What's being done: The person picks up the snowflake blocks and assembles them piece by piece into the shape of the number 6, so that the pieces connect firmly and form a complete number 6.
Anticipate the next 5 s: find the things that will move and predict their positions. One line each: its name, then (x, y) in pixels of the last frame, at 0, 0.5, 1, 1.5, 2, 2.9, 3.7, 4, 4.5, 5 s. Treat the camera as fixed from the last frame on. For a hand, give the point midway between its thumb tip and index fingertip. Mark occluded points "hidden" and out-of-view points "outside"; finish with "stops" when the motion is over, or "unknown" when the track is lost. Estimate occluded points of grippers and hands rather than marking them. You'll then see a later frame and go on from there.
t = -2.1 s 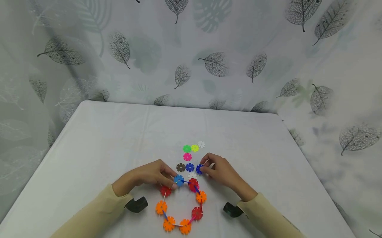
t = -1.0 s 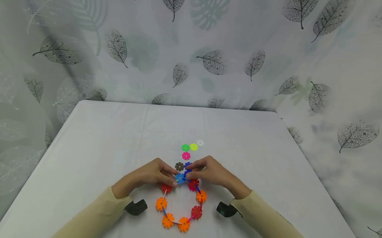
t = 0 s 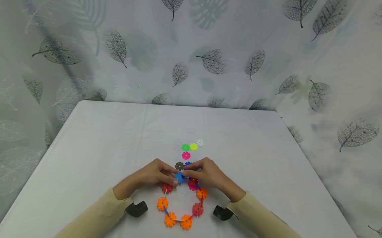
multicolored snowflake block ring assembly: (181, 202) (181, 203) (181, 203) (180, 203) (172, 198) (164, 191) (168, 192) stops
dark blue snowflake block: (183, 175) (184, 173) (185, 174) (181, 174) (170, 171) (164, 166) (171, 166) (173, 165) stops
white snowflake block: (191, 175) (191, 175) (191, 175) (191, 175) (191, 175) (192, 174) (189, 160) (182, 160) (178, 160) (177, 163)
left hand: (180, 179) (183, 180) (185, 178) (181, 178) (171, 174) (165, 168) (171, 168) stops
right hand: (184, 172) (186, 165) (197, 154) (203, 149) (200, 155) (194, 175) (191, 159) (185, 159) (182, 159) (180, 162)

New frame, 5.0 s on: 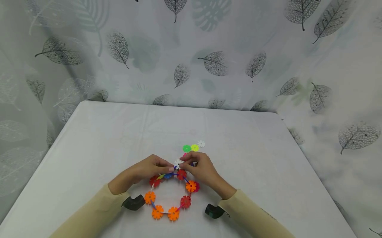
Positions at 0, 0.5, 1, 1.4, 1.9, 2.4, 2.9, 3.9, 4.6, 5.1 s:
white snowflake block: (178, 164) (177, 165) (175, 164) (174, 163) (171, 160) (171, 160) (173, 161) (176, 160) stops
pink snowflake block: (196, 187) (196, 187) (196, 187) (196, 187) (196, 187) (196, 187) (197, 174) (185, 156) (183, 156) (182, 159)
left hand: (175, 170) (175, 168) (176, 164) (174, 164) (171, 161) (171, 161) (173, 162) (176, 161) stops
right hand: (181, 163) (181, 163) (191, 155) (204, 151) (206, 161) (196, 184) (198, 174) (186, 153) (184, 153) (183, 154)

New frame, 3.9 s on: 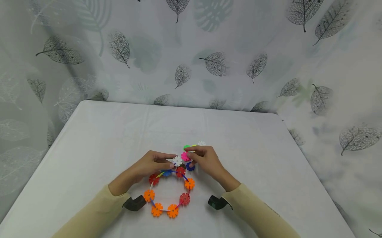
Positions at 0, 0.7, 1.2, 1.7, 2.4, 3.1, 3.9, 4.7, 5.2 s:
right hand: (187, 153) (185, 154) (184, 154) (184, 155) (184, 155) (181, 158) (187, 153) (201, 143) (200, 152)

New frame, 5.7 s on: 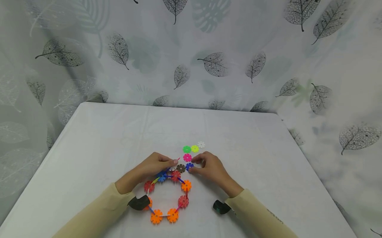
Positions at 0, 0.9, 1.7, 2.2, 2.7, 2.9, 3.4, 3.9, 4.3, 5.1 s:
white snowflake block: (173, 169) (173, 169) (173, 169) (173, 169) (171, 170) (170, 170) (169, 171) (168, 172) stops
dark blue snowflake block: (190, 167) (186, 158) (183, 155) (182, 156) (180, 158) (179, 159) stops
right hand: (192, 167) (188, 159) (186, 155) (186, 155) (183, 158) (183, 158) (185, 157) (193, 147) (202, 139) (190, 158)

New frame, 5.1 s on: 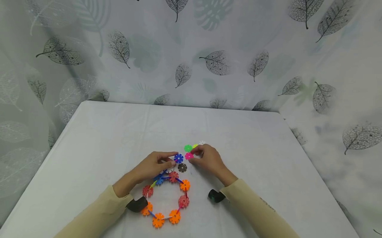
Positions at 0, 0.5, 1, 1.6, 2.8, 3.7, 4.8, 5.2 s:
pink snowflake block: (189, 157) (189, 159) (188, 159) (187, 158) (185, 159) (181, 160) stops
right hand: (192, 157) (193, 157) (189, 155) (189, 155) (188, 157) (183, 157) (190, 163) (185, 167)

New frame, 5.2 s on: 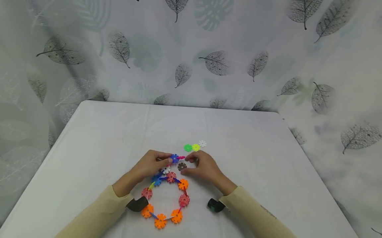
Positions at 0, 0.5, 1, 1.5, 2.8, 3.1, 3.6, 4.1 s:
brown snowflake block: (182, 167) (181, 171) (182, 171) (188, 168) (187, 158) (186, 158) stops
right hand: (185, 166) (187, 166) (186, 168) (189, 169) (189, 155) (188, 155) stops

